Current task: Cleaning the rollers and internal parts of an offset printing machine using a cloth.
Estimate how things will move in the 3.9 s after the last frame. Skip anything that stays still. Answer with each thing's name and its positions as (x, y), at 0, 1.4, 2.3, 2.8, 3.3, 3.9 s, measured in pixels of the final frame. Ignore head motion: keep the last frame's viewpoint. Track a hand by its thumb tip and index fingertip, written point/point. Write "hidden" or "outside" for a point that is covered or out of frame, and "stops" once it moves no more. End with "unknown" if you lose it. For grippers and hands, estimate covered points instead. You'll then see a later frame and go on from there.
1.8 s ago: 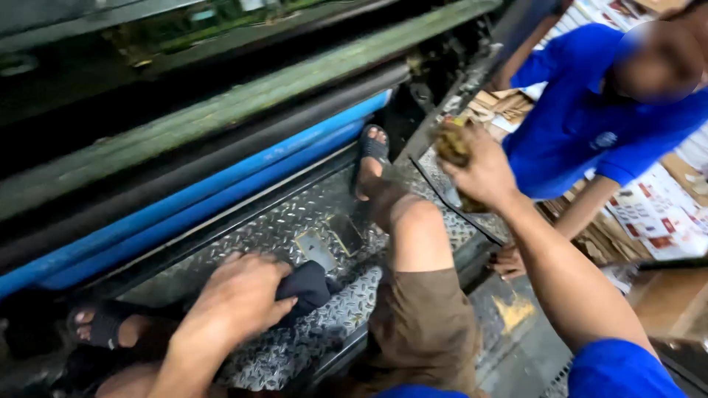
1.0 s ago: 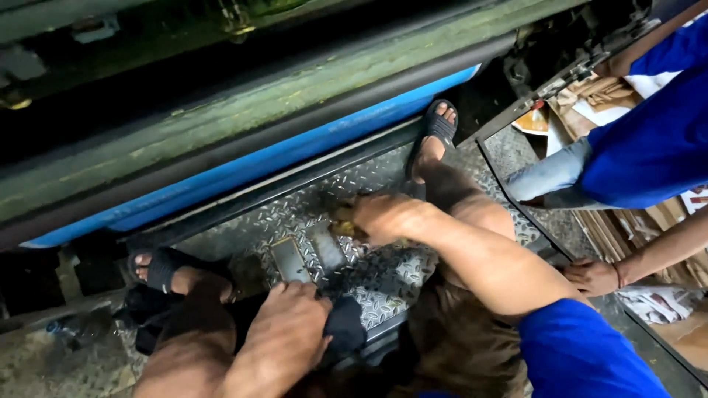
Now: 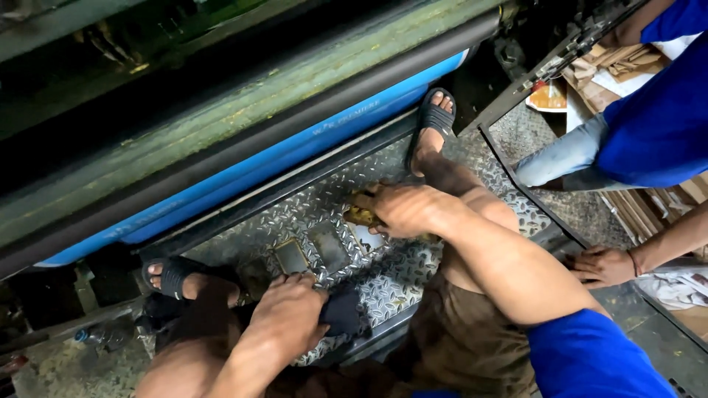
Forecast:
stained yellow rag: (362, 210) (354, 210) (349, 213) (349, 213) (345, 215) (343, 216)
right hand: (377, 231)/(356, 200) (385, 212)/(371, 202) (387, 217)/(349, 205) (379, 220)/(373, 213) (383, 214)/(374, 213) (353, 230)/(343, 204)

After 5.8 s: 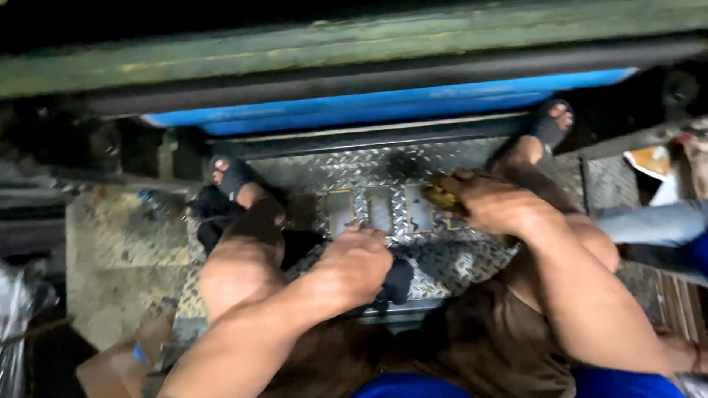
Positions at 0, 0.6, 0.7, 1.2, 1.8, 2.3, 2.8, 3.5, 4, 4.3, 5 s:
stained yellow rag: (445, 193) (439, 194) (438, 193) (439, 194) (441, 194) (441, 192) (458, 135) (688, 141) (438, 199) (456, 191) (451, 194)
left hand: (377, 285)/(375, 249) (370, 286)/(370, 265) (370, 285)/(372, 265) (370, 286)/(370, 267) (369, 286)/(369, 266) (369, 283)/(371, 263) (369, 284)/(376, 261) (368, 282)/(371, 260) (370, 286)/(372, 264) (371, 289)/(374, 265) (361, 291)/(373, 270)
right hand: (452, 214)/(454, 194) (459, 209)/(445, 191) (464, 210)/(445, 188) (471, 211)/(444, 186) (475, 212)/(448, 187) (461, 212)/(447, 188) (452, 161)/(455, 105) outside (466, 220)/(464, 218) (475, 209)/(453, 193) (467, 209)/(445, 186)

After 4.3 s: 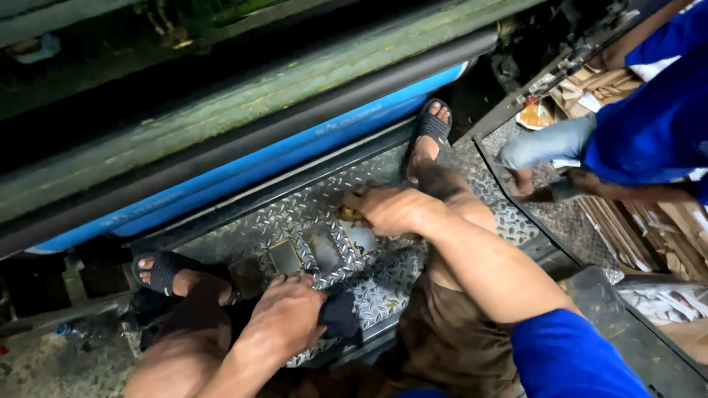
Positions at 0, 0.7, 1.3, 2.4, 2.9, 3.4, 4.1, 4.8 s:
left hand: (316, 331)/(311, 307) (307, 339)/(311, 313) (304, 341)/(307, 312) (304, 337)/(305, 308) (304, 337)/(304, 311) (304, 335)/(304, 312) (309, 331)/(304, 310) (312, 322)/(303, 298)
right hand: (372, 219)/(351, 211) (366, 221)/(340, 209) (370, 221)/(345, 207) (367, 214)/(345, 201) (367, 215)/(341, 198) (358, 215)/(338, 201) (366, 208)/(341, 197) (377, 199)/(345, 185)

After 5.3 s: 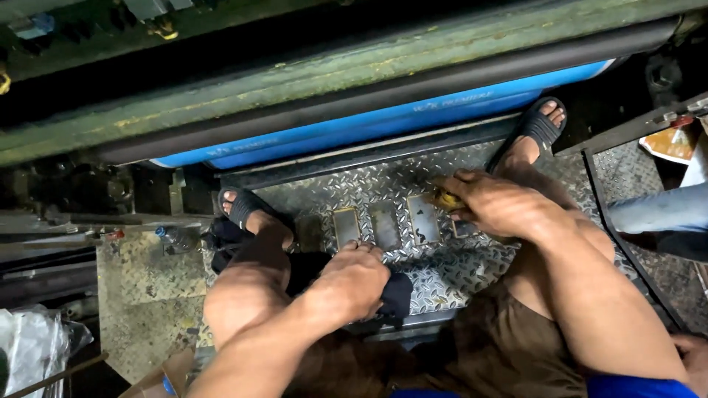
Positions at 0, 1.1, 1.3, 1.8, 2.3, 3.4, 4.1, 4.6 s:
left hand: (374, 298)/(366, 273) (372, 307)/(369, 279) (372, 308)/(369, 281) (371, 307)/(369, 283) (371, 306)/(368, 282) (370, 305)/(368, 280) (373, 309)/(371, 281) (364, 310)/(368, 280)

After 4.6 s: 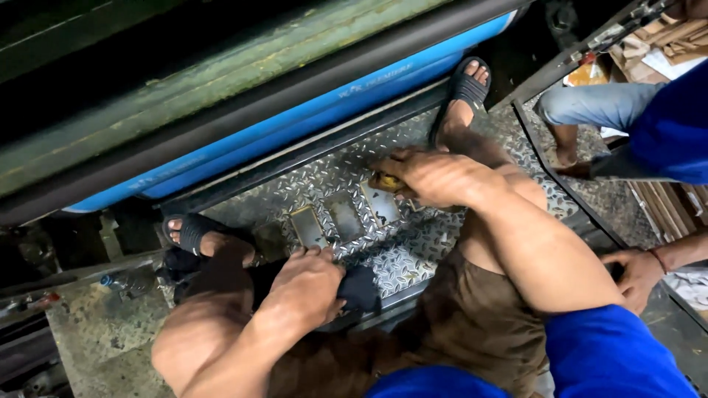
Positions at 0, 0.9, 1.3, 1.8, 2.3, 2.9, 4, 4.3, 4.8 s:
dark navy cloth: (358, 289) (358, 290) (357, 288) (357, 289) (357, 289) (355, 289) (333, 199) (313, 187) (335, 181)
left hand: (334, 307)/(332, 277) (331, 307)/(327, 285) (339, 306)/(330, 281) (339, 306)/(331, 281) (339, 302)/(332, 280) (341, 307)/(332, 280) (313, 205)/(305, 188) (320, 200)/(301, 175) (287, 167)/(302, 168)
right hand: (404, 199)/(376, 163) (400, 196)/(376, 167) (394, 196)/(384, 169) (391, 197)/(379, 168) (392, 196)/(377, 168) (391, 195)/(377, 167) (387, 185)/(376, 181) (345, 181)/(327, 151) (349, 171)/(342, 154)

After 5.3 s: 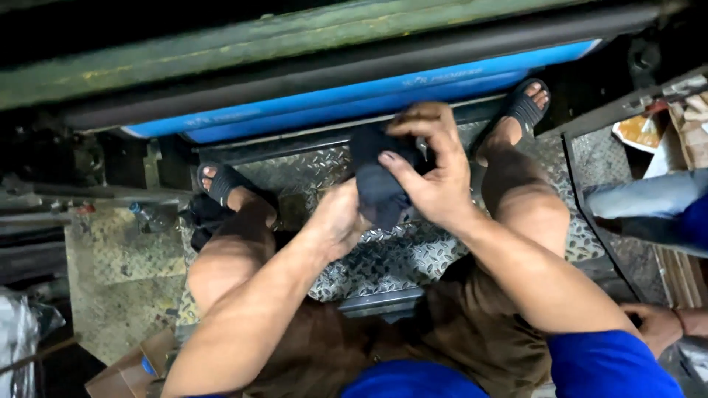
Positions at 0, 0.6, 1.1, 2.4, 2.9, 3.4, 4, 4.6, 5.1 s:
dark navy cloth: (384, 175) (380, 151) (432, 119) (428, 128) (445, 122) (456, 116) (476, 111) (456, 111) (462, 113)
left hand: (356, 168)/(369, 172) (358, 174)/(366, 187) (233, 38)/(222, 45) (278, 70)/(237, 44) (275, 74)/(228, 48) (285, 72)/(230, 41) (300, 49)/(228, 11) (290, 54)/(223, 12) (291, 52)/(220, 12)
right hand: (378, 154)/(383, 136) (375, 166)/(373, 127) (457, 89)/(435, 98) (454, 101)/(426, 109) (475, 95)/(447, 102) (490, 88)/(464, 89) (502, 89)/(494, 83) (484, 86)/(467, 90) (487, 90)/(471, 86)

